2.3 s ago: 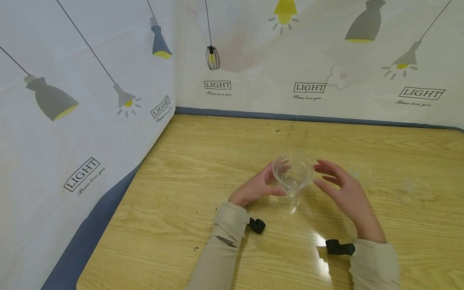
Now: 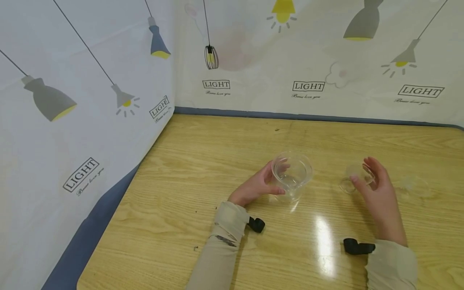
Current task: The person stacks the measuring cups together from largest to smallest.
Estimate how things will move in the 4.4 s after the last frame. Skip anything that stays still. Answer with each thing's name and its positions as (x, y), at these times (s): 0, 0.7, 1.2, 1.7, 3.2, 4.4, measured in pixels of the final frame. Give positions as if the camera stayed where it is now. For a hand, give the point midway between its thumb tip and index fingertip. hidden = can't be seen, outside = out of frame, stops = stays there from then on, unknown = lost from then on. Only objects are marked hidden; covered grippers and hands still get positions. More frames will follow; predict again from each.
small clear plastic measuring cup: (356, 177) (357, 177) (354, 176) (352, 177) (345, 175) (346, 176)
right hand: (355, 166) (352, 170) (351, 170) (346, 170) (339, 165) (342, 168)

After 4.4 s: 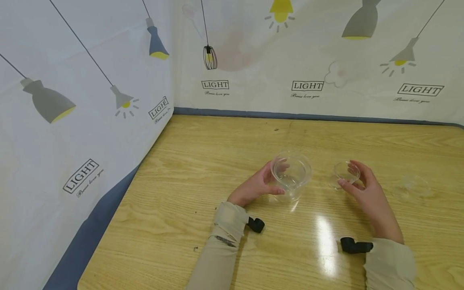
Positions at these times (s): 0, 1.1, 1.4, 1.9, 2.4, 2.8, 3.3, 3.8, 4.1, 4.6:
small clear plastic measuring cup: (345, 176) (340, 176) (338, 176) (335, 176) (335, 174) (335, 173) (337, 171) (337, 169) (338, 169) (339, 166)
right hand: (341, 168) (336, 169) (335, 169) (332, 169) (331, 167) (331, 165) (332, 163) stops

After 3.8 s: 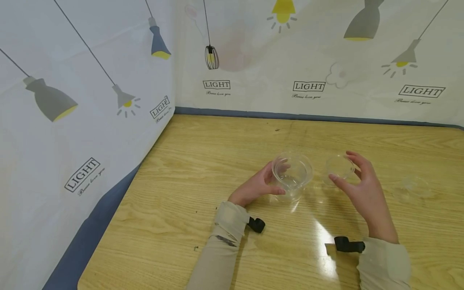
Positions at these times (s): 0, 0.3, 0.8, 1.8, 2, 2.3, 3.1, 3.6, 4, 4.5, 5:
small clear plastic measuring cup: (338, 170) (339, 169) (340, 166) (346, 163) (347, 163) (346, 162) (341, 161) (335, 161) (330, 161) (323, 161) (315, 163)
right hand: (334, 162) (334, 162) (335, 161) (342, 159) (343, 159) (341, 158) (335, 158) (329, 160) unknown

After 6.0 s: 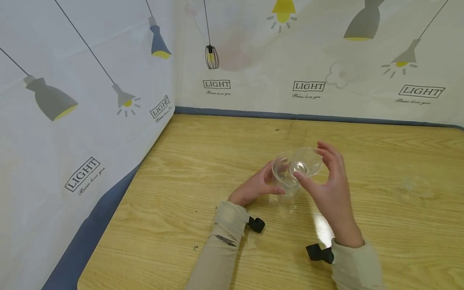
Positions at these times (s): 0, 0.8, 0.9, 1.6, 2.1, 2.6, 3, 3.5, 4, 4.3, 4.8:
small clear plastic measuring cup: (305, 164) (302, 165) (301, 165) (297, 167) (295, 168) (292, 169) stops
right hand: (300, 162) (298, 163) (297, 163) (292, 165) stops

